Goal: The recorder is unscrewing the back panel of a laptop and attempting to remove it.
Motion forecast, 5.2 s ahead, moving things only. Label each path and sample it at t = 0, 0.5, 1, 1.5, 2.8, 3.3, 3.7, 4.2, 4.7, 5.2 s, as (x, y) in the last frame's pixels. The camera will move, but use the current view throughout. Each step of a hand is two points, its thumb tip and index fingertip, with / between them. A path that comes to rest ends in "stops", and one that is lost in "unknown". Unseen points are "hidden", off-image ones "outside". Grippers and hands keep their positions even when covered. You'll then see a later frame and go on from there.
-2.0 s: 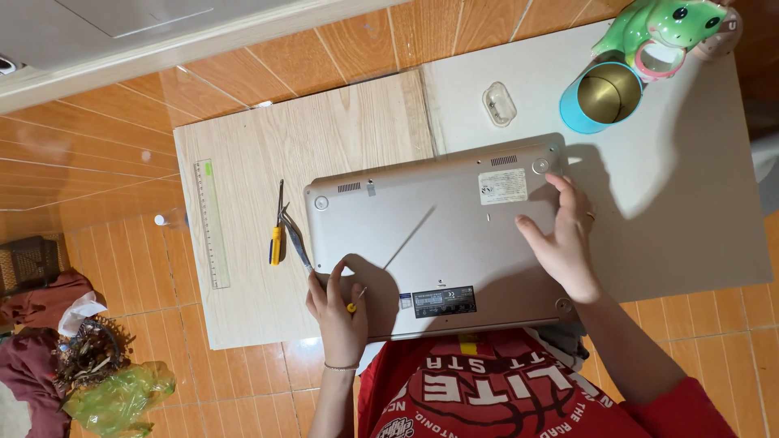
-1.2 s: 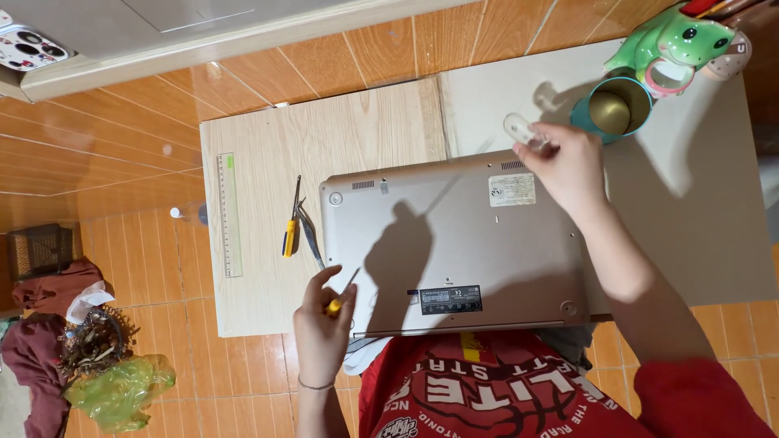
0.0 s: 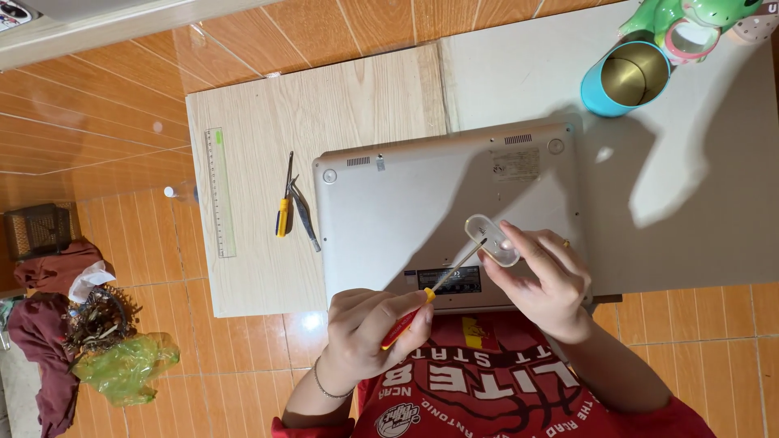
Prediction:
red and yellow screwdriver: (428, 294) (426, 286) (379, 267) (407, 224) (497, 128) (511, 122) (508, 123) (507, 122) (473, 130) (472, 123)
small clear plastic screw container: (492, 240) (496, 229) (504, 96) (504, 74) stops
left hand: (431, 305)/(417, 298) (425, 299)/(413, 292) (372, 272)/(366, 269) (400, 227)/(397, 225) (488, 116)/(491, 128) (507, 105)/(506, 123) (506, 105)/(504, 122) (504, 104)/(503, 124) (462, 117)/(466, 128) (465, 117)/(467, 122)
right hand: (491, 249)/(507, 221) (493, 240)/(510, 212) (501, 111)/(511, 88) (524, 106)/(531, 74) (563, 144)/(561, 124) (563, 148)/(560, 125) (567, 142)/(559, 124) (569, 131)/(559, 127) stops

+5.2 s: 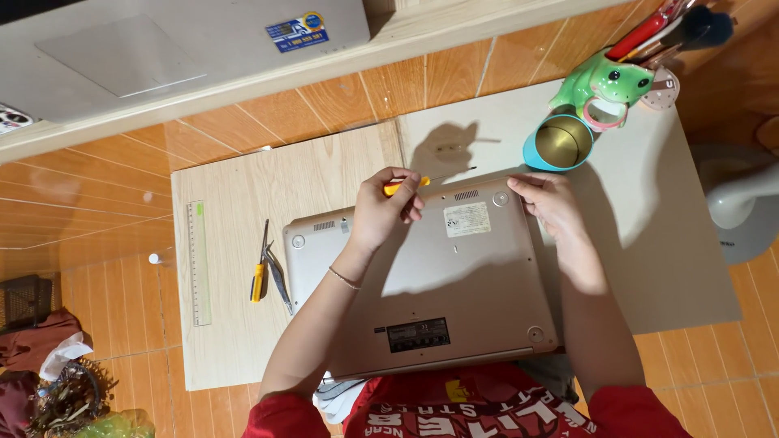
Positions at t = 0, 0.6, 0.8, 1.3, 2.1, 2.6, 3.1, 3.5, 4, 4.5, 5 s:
red and yellow screwdriver: (422, 181) (463, 165) (459, 163) (453, 168) (454, 173) (416, 188) (414, 194) (415, 194) (416, 193) stops
silver laptop: (421, 276) (415, 272) (415, 271) (416, 261) stops
left hand: (415, 177)/(419, 181) (473, 160)/(463, 159) (471, 158)/(462, 157) (466, 163)/(459, 165) (466, 171)/(458, 171) (414, 185)/(410, 189) (410, 191)/(407, 197) (412, 192)/(409, 197) (412, 191)/(409, 196) (410, 189)/(408, 195) (417, 186)/(415, 191)
right hand: (514, 183)/(512, 179) (514, 179)/(510, 181) (513, 179)/(509, 180) (528, 167)/(509, 177) (512, 185)/(505, 177) (514, 179)/(514, 170) (516, 177)/(513, 172) (510, 177)/(507, 169) stops

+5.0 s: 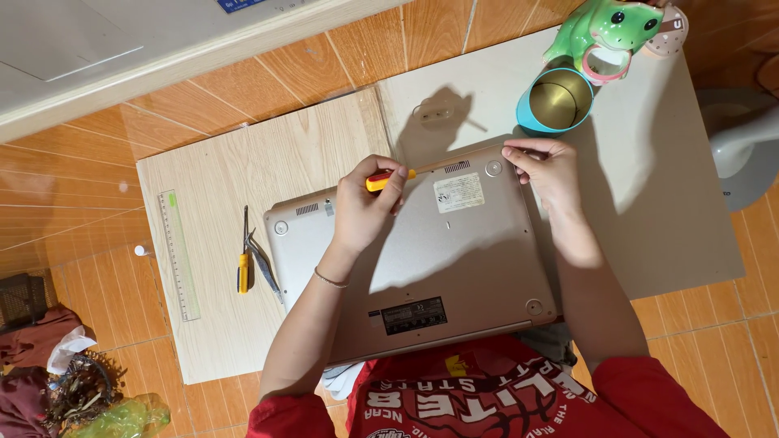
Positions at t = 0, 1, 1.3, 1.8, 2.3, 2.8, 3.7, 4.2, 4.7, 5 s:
red and yellow screwdriver: (409, 174) (464, 142) (465, 143) (484, 122) hidden hidden hidden hidden hidden hidden
left hand: (405, 170)/(404, 175) (482, 135)/(469, 136) (483, 135)/(469, 136) (499, 120)/(480, 120) (517, 129)/(517, 127) (534, 143)/(535, 145) (541, 126)/(539, 116) (537, 129)/(534, 124) (543, 140)/(557, 129) (535, 139)/(539, 128)
right hand: (506, 149)/(508, 143) (510, 148)/(507, 143) (510, 147)/(507, 143) (516, 145)/(511, 142) (509, 147)/(507, 153) (513, 141)/(513, 132) (515, 146)/(514, 153) (512, 141)/(513, 146) (516, 134)/(517, 126) (513, 139)/(513, 145)

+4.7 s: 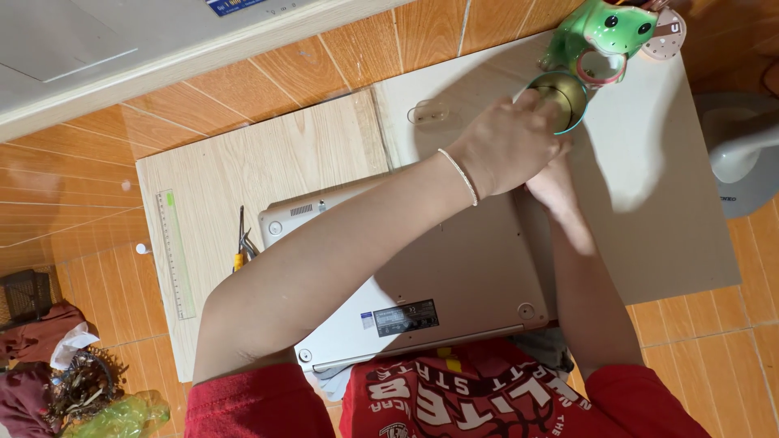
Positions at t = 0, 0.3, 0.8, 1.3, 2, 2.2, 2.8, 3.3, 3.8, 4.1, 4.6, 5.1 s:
left hand: (535, 151)/(549, 140) (527, 149)/(533, 137) (522, 151)/(535, 140) (524, 162)/(541, 153) (535, 168)/(564, 158) (544, 140)/(546, 136) (510, 132)/(513, 129) (501, 162)/(514, 155) (517, 130)/(515, 123) (503, 164)/(520, 161) (516, 138)/(511, 127) (521, 146)/(525, 136)
right hand: (511, 142)/(513, 134) (510, 147)/(510, 153) (507, 149)/(526, 137) (502, 145)/(515, 123) (519, 146)/(515, 139) (506, 152)/(517, 125) (500, 157)/(504, 155) (499, 154)/(509, 135) (491, 158)/(500, 154) (500, 154)/(504, 148) (499, 148)/(505, 145) (526, 151)/(521, 139)

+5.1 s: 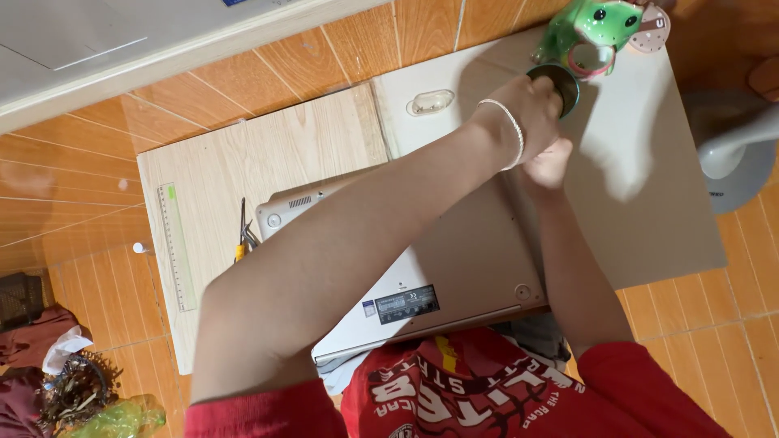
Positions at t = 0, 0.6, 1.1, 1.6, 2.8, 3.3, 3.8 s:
red and yellow screwdriver: hidden hidden hidden hidden (295, 334) (294, 319) (301, 313)
small clear plastic screw container: (430, 102) (430, 102) (430, 102) (430, 102) (430, 102) (430, 102) (437, 129)
silver laptop: (402, 241) (402, 241) (402, 241) (402, 241) (415, 259) (407, 247) (414, 244)
left hand: (520, 145)/(523, 135) (500, 152)/(497, 130) (536, 157)/(533, 147) (521, 165)/(527, 159) (305, 340)/(291, 317) (301, 327)/(289, 307) (307, 325)/(299, 316)
right hand: (523, 150)/(519, 139) (505, 151)/(510, 136) (523, 147)/(533, 143) (521, 156)/(531, 146) (512, 290)/(525, 260) (511, 244)/(518, 220) (439, 148)/(431, 116)

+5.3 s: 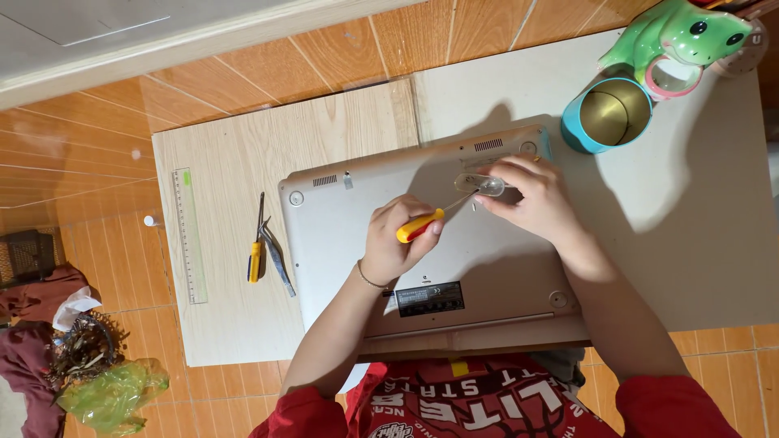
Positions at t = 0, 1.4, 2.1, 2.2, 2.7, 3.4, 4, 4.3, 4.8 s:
red and yellow screwdriver: (435, 215) (426, 198) (412, 189) (412, 191) (408, 194) (341, 182) (194, 284) (227, 249) (304, 273)
small clear plastic screw container: (480, 185) (478, 183) (476, 185) (476, 185) (476, 184) (481, 175) (482, 98) stops
left hand: (442, 221)/(427, 212) (428, 201)/(418, 193) (411, 186)/(406, 188) (409, 187)/(403, 188) (406, 188)/(401, 189) (310, 173)/(326, 181) (155, 285)/(180, 285) (201, 229)/(222, 231) (307, 276)/(300, 261)
right hand: (477, 195)/(486, 175) (476, 196)/(481, 170) (474, 197)/(479, 172) (474, 198)/(479, 172) (474, 200)/(478, 173) (477, 187)/(481, 160) (482, 116)/(484, 77) (544, 186)/(556, 153) (559, 248)/(567, 245)

